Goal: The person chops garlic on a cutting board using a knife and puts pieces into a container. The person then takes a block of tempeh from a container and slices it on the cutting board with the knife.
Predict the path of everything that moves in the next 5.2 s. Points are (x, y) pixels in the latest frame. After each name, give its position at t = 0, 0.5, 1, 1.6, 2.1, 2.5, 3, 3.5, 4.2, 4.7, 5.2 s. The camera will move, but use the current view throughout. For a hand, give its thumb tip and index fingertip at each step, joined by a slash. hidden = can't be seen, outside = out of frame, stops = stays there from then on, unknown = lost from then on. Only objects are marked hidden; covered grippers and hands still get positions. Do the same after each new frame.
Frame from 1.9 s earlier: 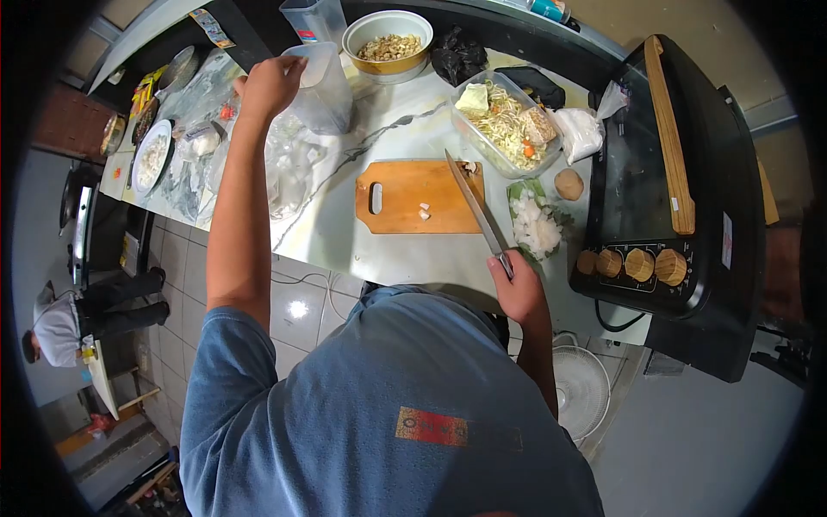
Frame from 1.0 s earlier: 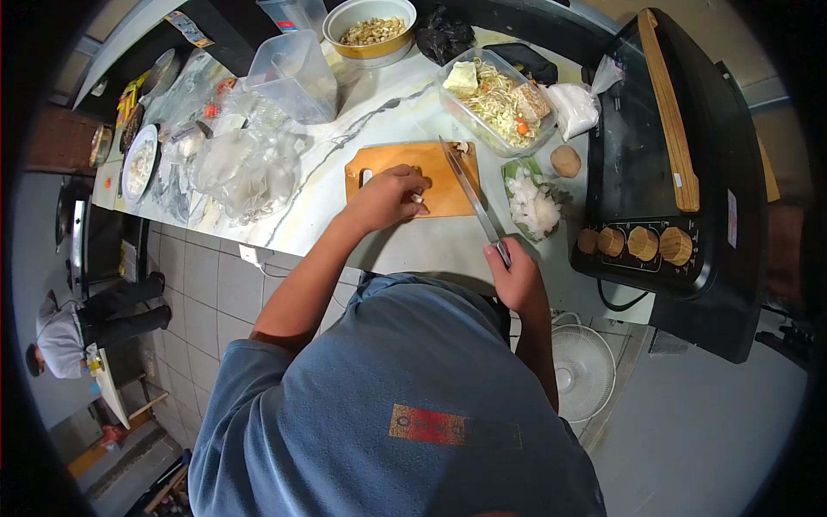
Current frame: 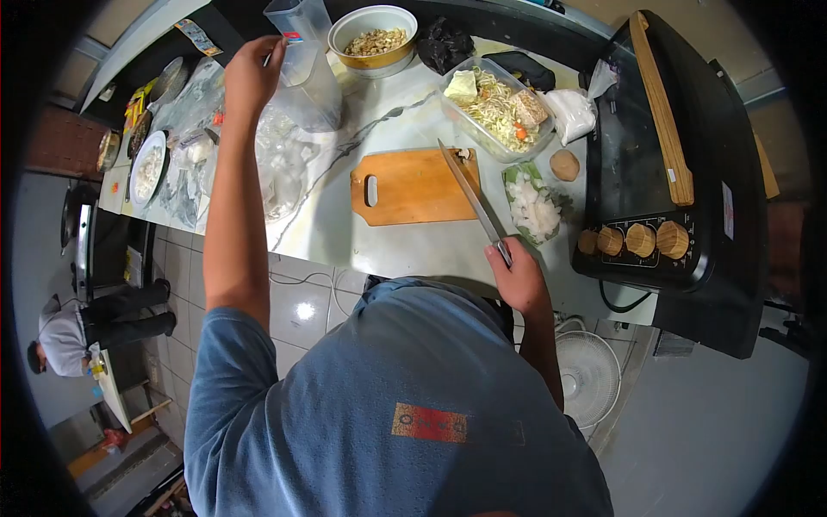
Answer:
kitchen knife: (476, 203) (478, 203) (485, 204) (484, 207) (479, 202) (475, 199) (476, 203) (475, 204) (463, 205) (446, 194) (443, 188)
left hand: (286, 43)/(280, 41) (417, 179)/(415, 170) (434, 182)/(431, 179) (438, 206)/(436, 202) (367, 140)/(372, 133) (289, 69)/(284, 63) (292, 67)/(279, 73) (327, 115)/(326, 111) (360, 172)/(360, 169) (287, 59)/(286, 49) (295, 63)/(283, 60)
right hand: (490, 248)/(500, 255) (492, 247)/(500, 255) (495, 251)/(504, 260) (496, 252)/(505, 259) (493, 248)/(502, 256) (490, 246)/(499, 251) (490, 248)/(499, 253) (488, 249)/(497, 255) (479, 250)/(488, 254) (468, 239)/(478, 241) (467, 229)/(479, 233)

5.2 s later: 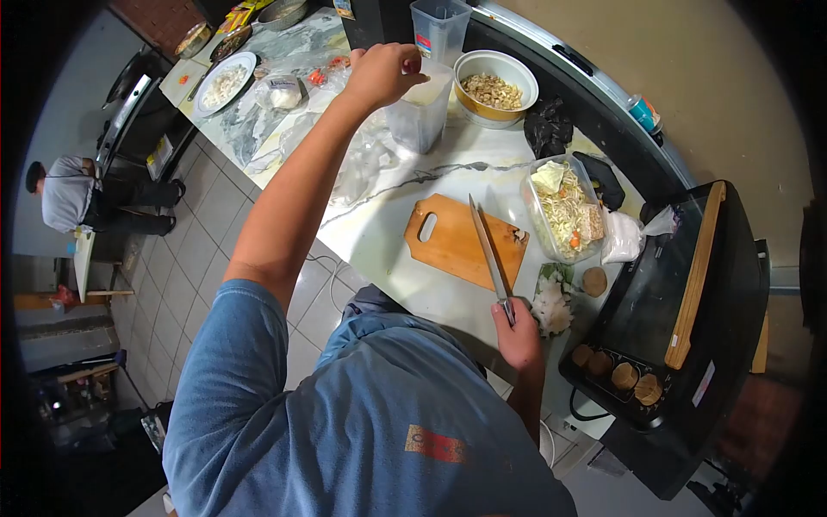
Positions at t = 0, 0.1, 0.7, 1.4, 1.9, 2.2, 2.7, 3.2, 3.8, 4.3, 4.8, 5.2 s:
kitchen knife: (492, 260) (492, 258) (496, 259) (498, 261) (500, 263) (501, 269) (488, 293) (473, 343) (513, 329) (522, 302) (502, 248) (502, 248)
left hand: (426, 82)/(415, 71) (424, 86)/(413, 79) (420, 68)/(411, 67) (419, 71)/(411, 68) (416, 81)/(411, 78) (410, 72)/(412, 70) (417, 80)/(420, 83) (422, 75)/(416, 72) (450, 166)/(449, 164) (469, 241)/(457, 237) (456, 226)/(454, 215) (459, 237)/(463, 219)
right hand: (496, 305)/(502, 311) (497, 304)/(503, 308) (498, 305)/(503, 306) (500, 306)/(504, 307) (501, 308)/(506, 309) (500, 315)/(504, 318) (474, 338)/(479, 344) (445, 381)/(449, 386) (492, 379)/(493, 377) (532, 352)/(534, 344) (504, 290)/(518, 273) (510, 298)/(526, 286)

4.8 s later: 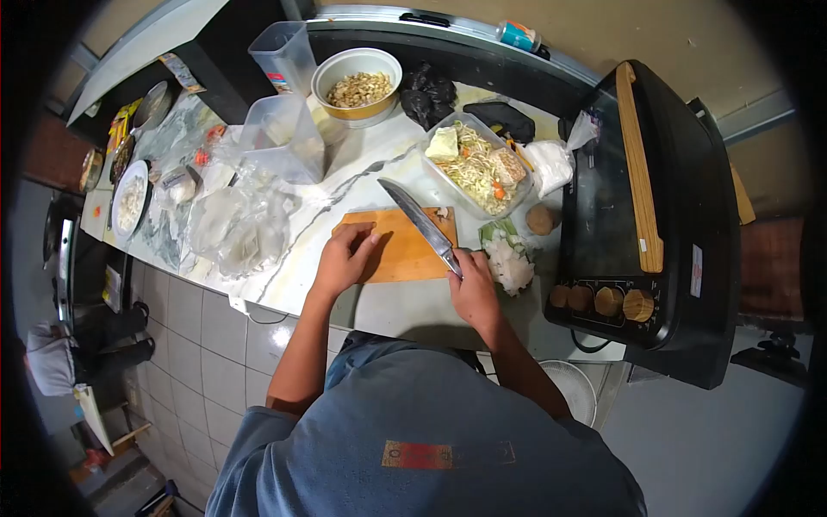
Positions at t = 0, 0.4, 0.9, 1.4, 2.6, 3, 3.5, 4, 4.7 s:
block of tempeh: (508, 167) (508, 167) (508, 167) (507, 163) (499, 167) (437, 206) (389, 229) (394, 246) (392, 246)
left hand: (374, 237)/(368, 227) (382, 245)/(378, 227) (379, 249)/(377, 229) (380, 248)/(379, 231) (380, 249)/(379, 231) (393, 227)/(394, 206) (382, 232)/(388, 227) (383, 258)/(358, 234) (396, 269)/(381, 230)
right hand: (450, 273)/(456, 251) (458, 279)/(469, 259) (507, 178)/(522, 163) (506, 174)/(517, 161) (516, 175)/(504, 167) (439, 225)/(457, 192) (446, 274)/(462, 251) (444, 287)/(456, 277) (449, 285)/(454, 286)

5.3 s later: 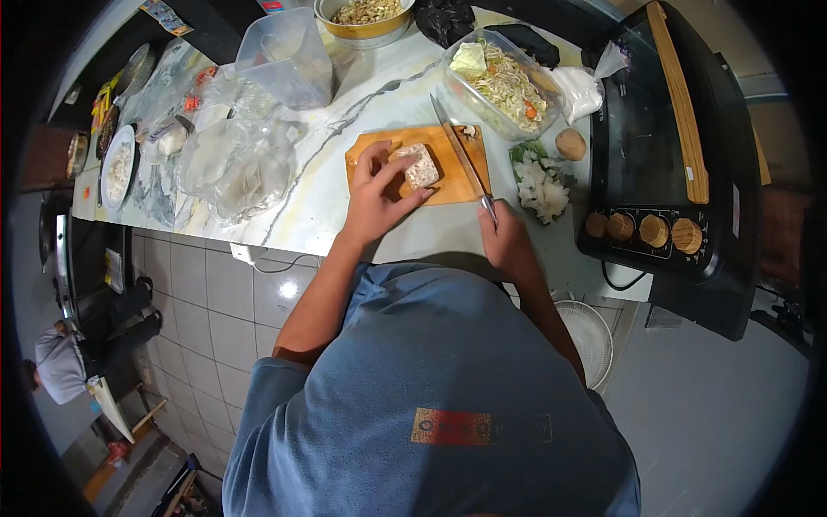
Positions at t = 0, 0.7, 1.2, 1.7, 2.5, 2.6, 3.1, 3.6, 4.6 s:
left hand: (423, 192)/(413, 156) (418, 190)/(412, 169) (421, 188)/(420, 174) (400, 174)/(386, 174) (364, 166)/(362, 160) (366, 170)/(364, 162) (367, 166)/(361, 167) (361, 161)/(358, 160) (356, 161)/(354, 160)

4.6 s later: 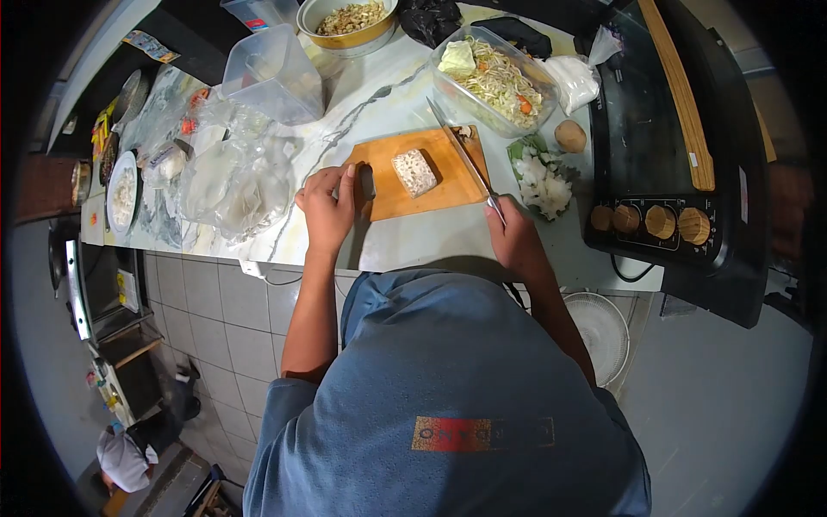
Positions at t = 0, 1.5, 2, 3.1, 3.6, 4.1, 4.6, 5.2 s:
kitchen knife: (469, 163) (467, 160) (462, 158) (465, 161) (465, 163) (468, 161) (470, 156) (487, 164)
left hand: (352, 172)/(350, 171) (432, 188)/(406, 146) (411, 202)/(376, 141) (365, 187)/(360, 178) (365, 177)/(357, 180) (402, 167)/(398, 164) (448, 145)/(440, 144) (437, 163)/(434, 139)
right hand: (488, 209)/(496, 214) (485, 206)/(494, 217) (487, 202)/(496, 216) (489, 208)/(497, 222) (491, 209)/(498, 225) (494, 210)/(498, 226) (498, 209)/(501, 229) (511, 215)/(508, 235)

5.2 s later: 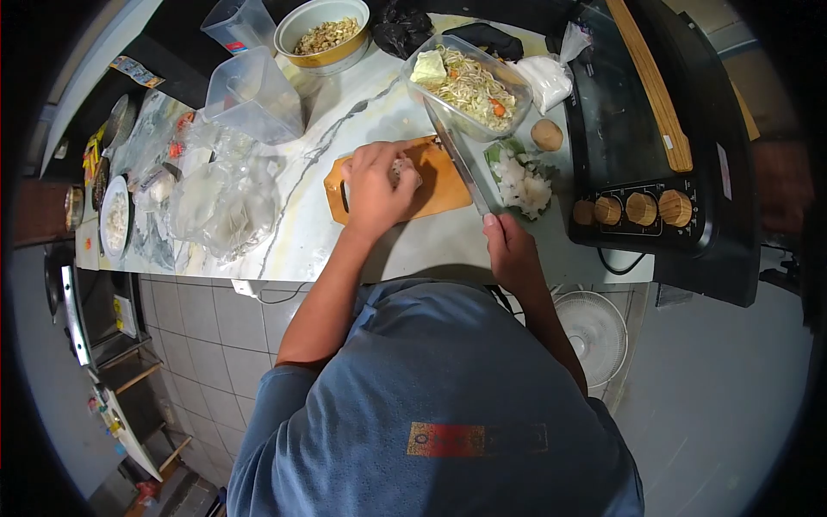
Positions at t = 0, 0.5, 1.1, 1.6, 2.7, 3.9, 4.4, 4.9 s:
kitchen knife: (463, 168) (454, 169) (420, 177) (417, 163) (409, 170) (418, 177) stops
left hand: (414, 172)/(409, 148) (411, 186)/(388, 156) (398, 192)/(378, 149) (410, 205)/(380, 162) (398, 185)/(384, 166) stops
right hand: (490, 217)/(490, 236) (482, 218)/(484, 233) (441, 218)/(447, 226) (444, 211)/(450, 222) (440, 215)/(447, 220) (441, 220)/(459, 234) stops

